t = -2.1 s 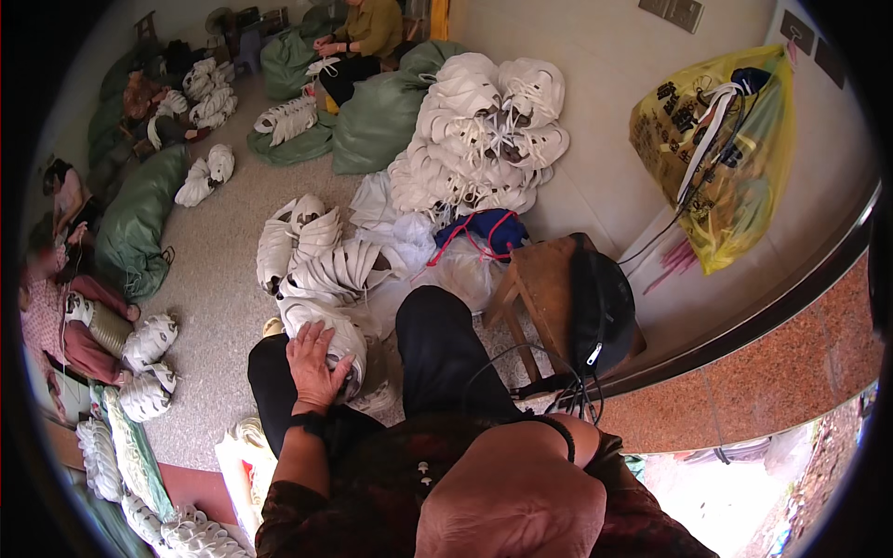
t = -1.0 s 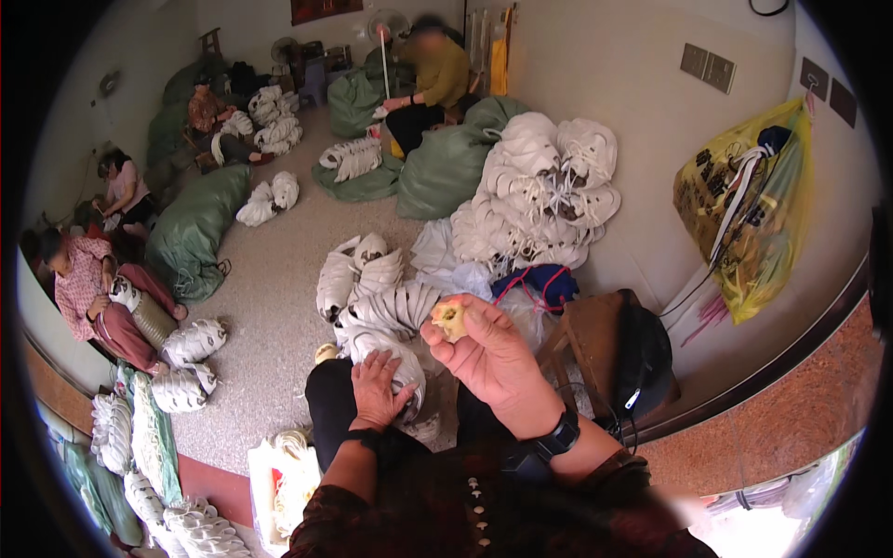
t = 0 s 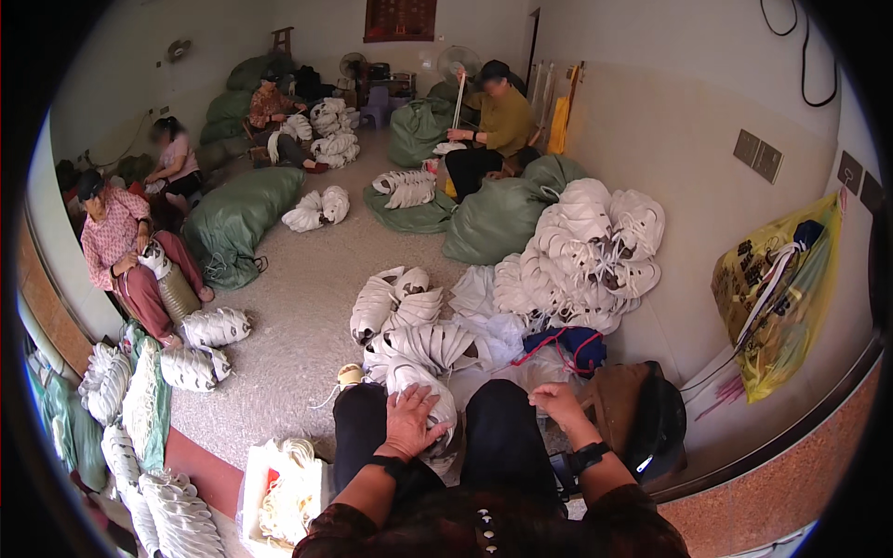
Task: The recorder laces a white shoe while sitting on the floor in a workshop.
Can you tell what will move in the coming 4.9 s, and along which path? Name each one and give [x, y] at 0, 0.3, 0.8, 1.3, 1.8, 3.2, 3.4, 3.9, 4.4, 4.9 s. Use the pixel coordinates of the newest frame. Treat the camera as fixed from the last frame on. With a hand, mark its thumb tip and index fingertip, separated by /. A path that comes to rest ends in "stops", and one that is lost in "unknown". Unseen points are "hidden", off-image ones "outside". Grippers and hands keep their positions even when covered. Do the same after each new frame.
white shoelace: hidden hidden hidden hidden hidden hidden hidden [313, 527] [364, 533] [402, 467]
left hand: [449, 426]/[435, 398] [447, 432]/[433, 403] [444, 427]/[429, 398] [447, 432]/[423, 392] [436, 434]/[412, 388] [318, 470]/[305, 463] [303, 476]/[293, 473] [290, 482]/[289, 484] [392, 458]/[391, 454] [331, 446]/[333, 448]
right hand: [531, 399]/[529, 400] [529, 491]/[531, 496] [521, 506]/[525, 514] [534, 453]/[533, 451] [436, 425]/[443, 401] [485, 415]/[488, 418] [441, 407]/[450, 408] [498, 414]/[505, 400] [434, 428]/[427, 390] [454, 436]/[456, 439]

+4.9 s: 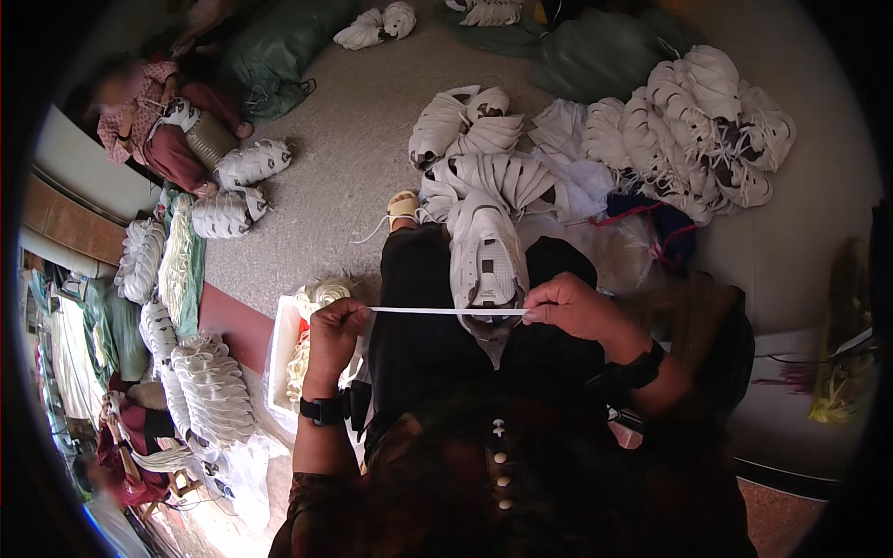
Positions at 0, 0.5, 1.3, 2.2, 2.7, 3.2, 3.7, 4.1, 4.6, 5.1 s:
white shoelace: [446, 311] [366, 298] [424, 349] [424, 349] [421, 345] [414, 330] [381, 329] [395, 304] [391, 302] [441, 262]
left hand: [366, 311]/[369, 314] [464, 292]/[472, 283] [385, 347]/[380, 337] [405, 323]/[397, 311] [408, 327]/[394, 313] [389, 298]/[387, 297] [420, 255]/[428, 249] [482, 291]/[473, 263] [477, 285]/[469, 264] [446, 262]/[449, 253]
right hand: [527, 322]/[526, 325] [503, 292]/[504, 294] [588, 260]/[592, 245] [576, 250]/[583, 242] [587, 261]/[590, 251] [581, 263]/[588, 248] [503, 276]/[513, 264] [502, 260]/[516, 248] [486, 254]/[503, 241] [485, 247]/[501, 240]

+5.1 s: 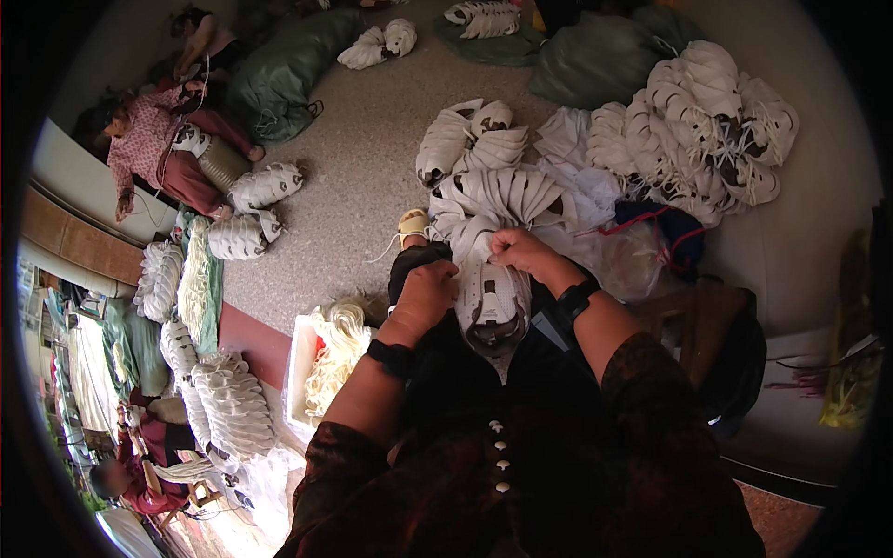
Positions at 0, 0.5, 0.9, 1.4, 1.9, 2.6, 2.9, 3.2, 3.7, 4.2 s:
white shoelace: [453, 276] [457, 272] [456, 271] [473, 269] [470, 268] [471, 267] [472, 266] [393, 283] stops
left hand: [451, 281]/[454, 272] [457, 265]/[454, 265] [453, 271]/[449, 268] [471, 266]/[468, 263] [473, 262]/[464, 261] [470, 259]/[466, 257] [471, 259]/[470, 258] [479, 266]/[481, 262] [482, 269]/[480, 264] [483, 260]/[475, 257]

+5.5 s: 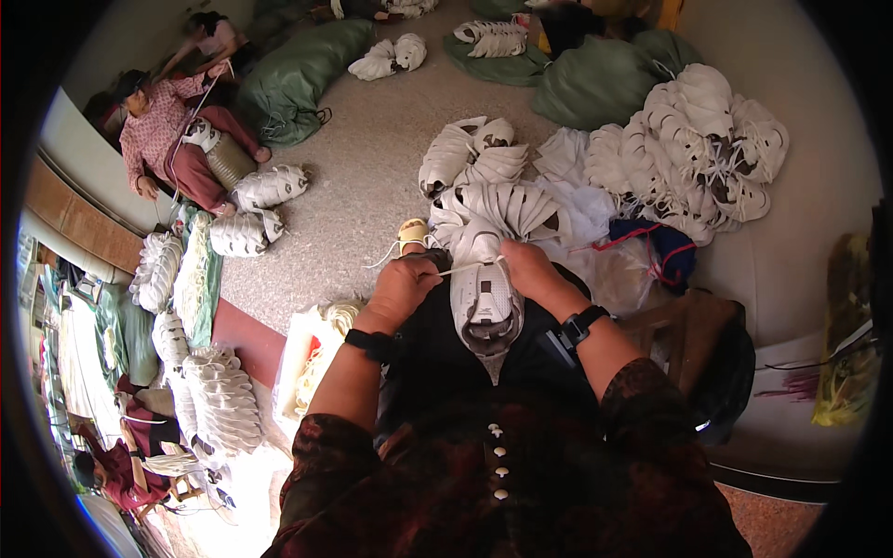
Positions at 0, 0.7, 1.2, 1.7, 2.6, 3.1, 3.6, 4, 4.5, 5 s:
white shoelace: [467, 266] [478, 265] [493, 262] [487, 267] [457, 275] [452, 272] [431, 280] [427, 280] [438, 281] [426, 269]
left hand: [438, 281]/[435, 278] [423, 287]/[421, 284] [337, 306]/[337, 305] [232, 358]/[233, 362] [383, 327]/[385, 333] [406, 311]/[409, 304] [490, 287]/[493, 277] [492, 284]/[489, 275] [494, 336]/[490, 332] [391, 296]/[395, 299]
right hand: [506, 259]/[502, 255] [516, 260]/[515, 260] [767, 182]/[766, 184] [717, 218]/[720, 220] [503, 254]/[506, 263] [498, 258]/[503, 256] [499, 280]/[500, 274] [502, 278]/[504, 274] [505, 271]/[506, 269] [484, 277]/[483, 269]

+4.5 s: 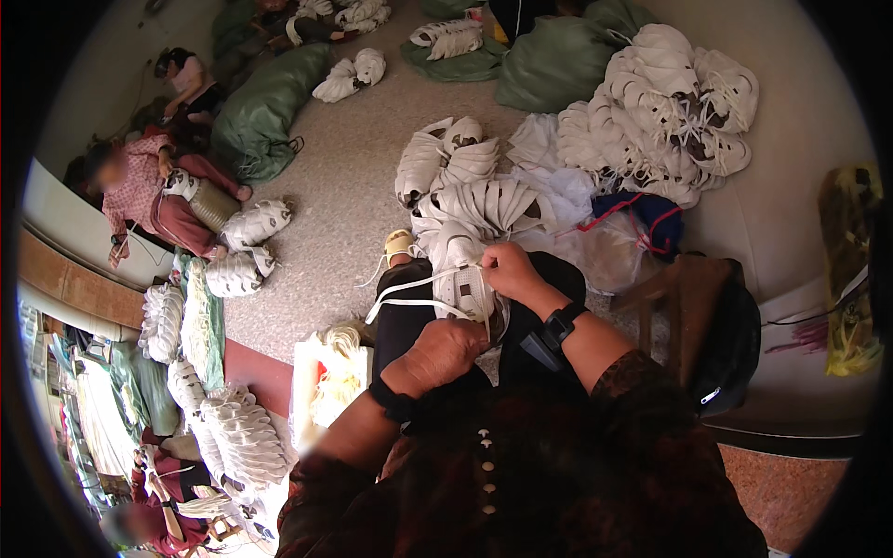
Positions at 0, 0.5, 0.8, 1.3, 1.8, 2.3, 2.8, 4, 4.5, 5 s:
stack of white shoe uppers: [467, 286] [460, 288] [460, 291] [462, 294] [457, 292] [465, 305] [462, 296] [467, 298] [461, 291] [468, 302]
white shoelace: [419, 290] [405, 281] [382, 293] [382, 284] [379, 275] [394, 273] [393, 274] [496, 298] [505, 284] [500, 269]
left hand: [480, 336]/[477, 333] [376, 312]/[381, 314] [442, 269]/[439, 271] [450, 265]/[445, 265] [444, 265]/[439, 263] [464, 279]/[455, 273] [455, 276]/[456, 268] [475, 299]/[473, 289] [453, 277]/[452, 274] [476, 303]/[468, 304]
right hand: [485, 269]/[486, 268] [464, 279]/[462, 271] [468, 272]/[464, 264] [470, 276]/[469, 269] [466, 274]/[464, 273] [468, 273]/[468, 271] [461, 277]/[466, 272] [519, 263]/[512, 254] [541, 248]/[543, 241] [550, 233]/[551, 230]

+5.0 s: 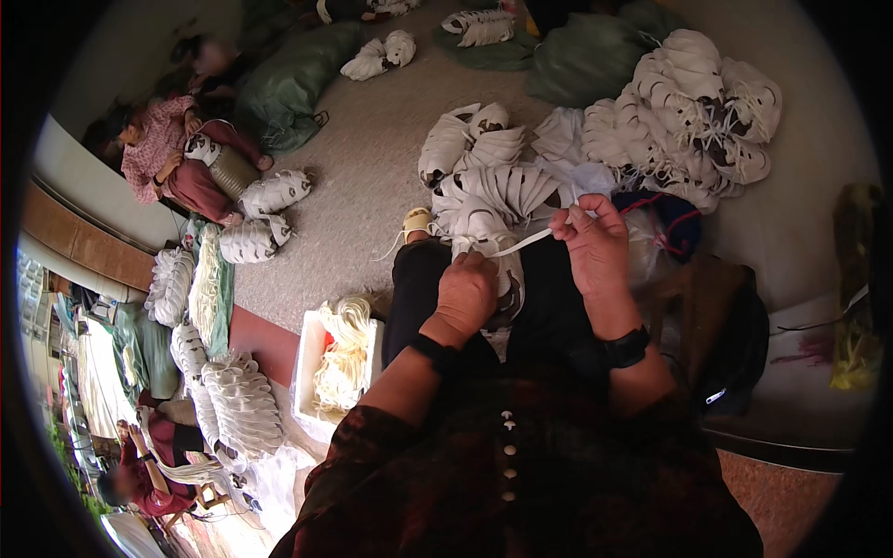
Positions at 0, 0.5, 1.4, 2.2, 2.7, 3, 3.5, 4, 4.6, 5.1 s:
stack of white shoe uppers: [490, 272] [481, 262] [481, 262] [492, 274] [490, 262] [492, 268] [495, 261] [494, 262] [493, 270] [487, 251]
white shoelace: [523, 243] [493, 274] [486, 276] [513, 266] [511, 104] [566, 120] [567, 132] [600, 145] [434, 363] [490, 284]
left hand: [496, 277]/[488, 277] [492, 299]/[492, 294] [487, 274]/[490, 268] [505, 293]/[505, 275] [496, 296]/[506, 267] [465, 250]/[463, 242] [472, 233]/[472, 236] [462, 226]/[466, 228] [483, 246]/[485, 228] [518, 297]/[515, 292]
right hand: [576, 209]/[577, 206] [498, 267]/[497, 269] [492, 281]/[497, 291] [506, 234]/[511, 246] unknown

